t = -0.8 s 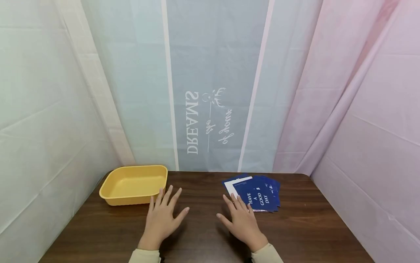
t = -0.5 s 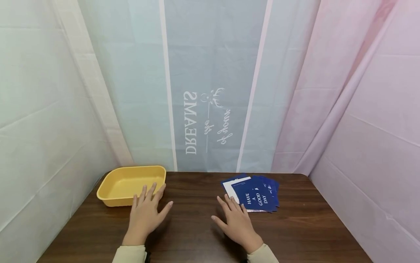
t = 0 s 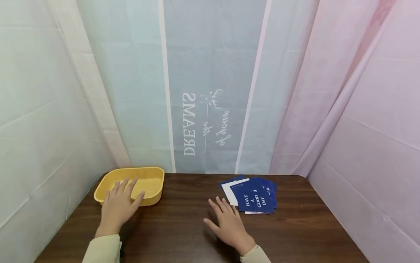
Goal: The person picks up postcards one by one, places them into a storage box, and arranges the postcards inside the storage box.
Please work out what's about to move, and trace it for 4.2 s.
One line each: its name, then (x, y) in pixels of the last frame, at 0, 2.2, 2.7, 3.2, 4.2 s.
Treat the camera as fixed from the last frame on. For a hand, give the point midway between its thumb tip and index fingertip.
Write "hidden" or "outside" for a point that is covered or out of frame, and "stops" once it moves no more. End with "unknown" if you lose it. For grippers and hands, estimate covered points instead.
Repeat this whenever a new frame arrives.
yellow plastic storage box: (130, 186) (135, 189) (146, 193) (156, 196) (178, 202)
left hand: (141, 187) (99, 191) unknown
right hand: (209, 212) (199, 214) (209, 208) (221, 208) (241, 202)

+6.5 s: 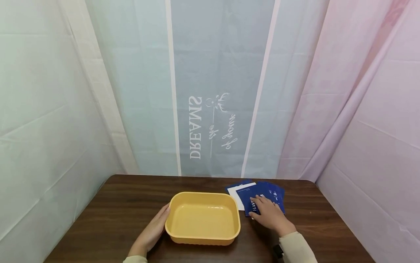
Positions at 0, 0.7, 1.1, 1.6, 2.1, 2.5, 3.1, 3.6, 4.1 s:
blue HAVE A GOOD DAY postcard: (259, 202) (259, 202) (259, 203) (262, 205) (266, 207) stops
pile of blue and white postcards: (255, 199) (255, 199) (256, 200) (259, 201) (263, 203) stops
right hand: (254, 209) (239, 201) (235, 201) (238, 203) (241, 204) (247, 198) (265, 208) (271, 213) (271, 213)

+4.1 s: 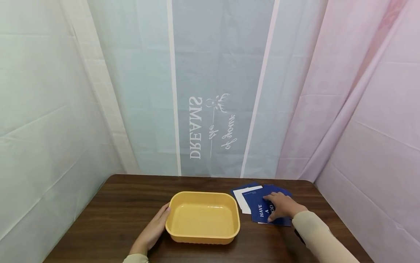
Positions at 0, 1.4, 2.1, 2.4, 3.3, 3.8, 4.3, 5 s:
blue HAVE A GOOD DAY postcard: (266, 207) (263, 203) (239, 198) (229, 198) (208, 208) (204, 216) (205, 221) (205, 221)
right hand: (270, 212) (265, 193) (246, 188) (234, 188) (213, 197) (208, 208) (209, 218) (210, 219)

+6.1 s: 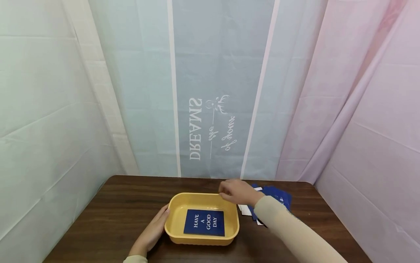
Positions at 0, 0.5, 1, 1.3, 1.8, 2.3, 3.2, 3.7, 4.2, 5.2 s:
blue postcard with large Chinese characters: (265, 206) (265, 206) (265, 206) (265, 207) (265, 208) (265, 208) (268, 208) (267, 203) (260, 198) (224, 201)
right hand: (224, 197) (256, 195) (265, 203) (268, 208) (269, 209) (268, 209) (271, 201) (272, 193) (262, 186) (226, 190)

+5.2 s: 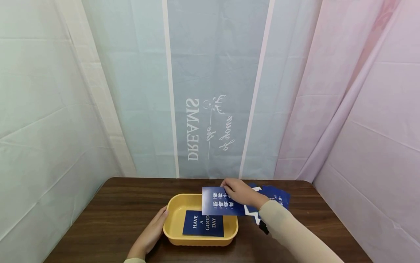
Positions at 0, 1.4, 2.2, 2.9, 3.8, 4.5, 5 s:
blue postcard with large Chinese characters: (222, 202) (202, 220) (201, 221) stops
right hand: (225, 190) (206, 207) (205, 215) (206, 218) (207, 218) (207, 211) (222, 192)

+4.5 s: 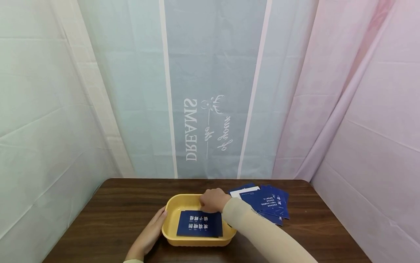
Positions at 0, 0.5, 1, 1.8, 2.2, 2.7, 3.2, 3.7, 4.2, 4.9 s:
blue postcard with small Chinese text: (262, 201) (262, 201) (262, 201) (262, 201) (262, 201) (262, 201) (263, 200) (262, 198) (257, 195) (240, 193)
right hand: (206, 211) (221, 192) (248, 195) (259, 199) (260, 200) (260, 200) (262, 192) (263, 190) (261, 186) (242, 184)

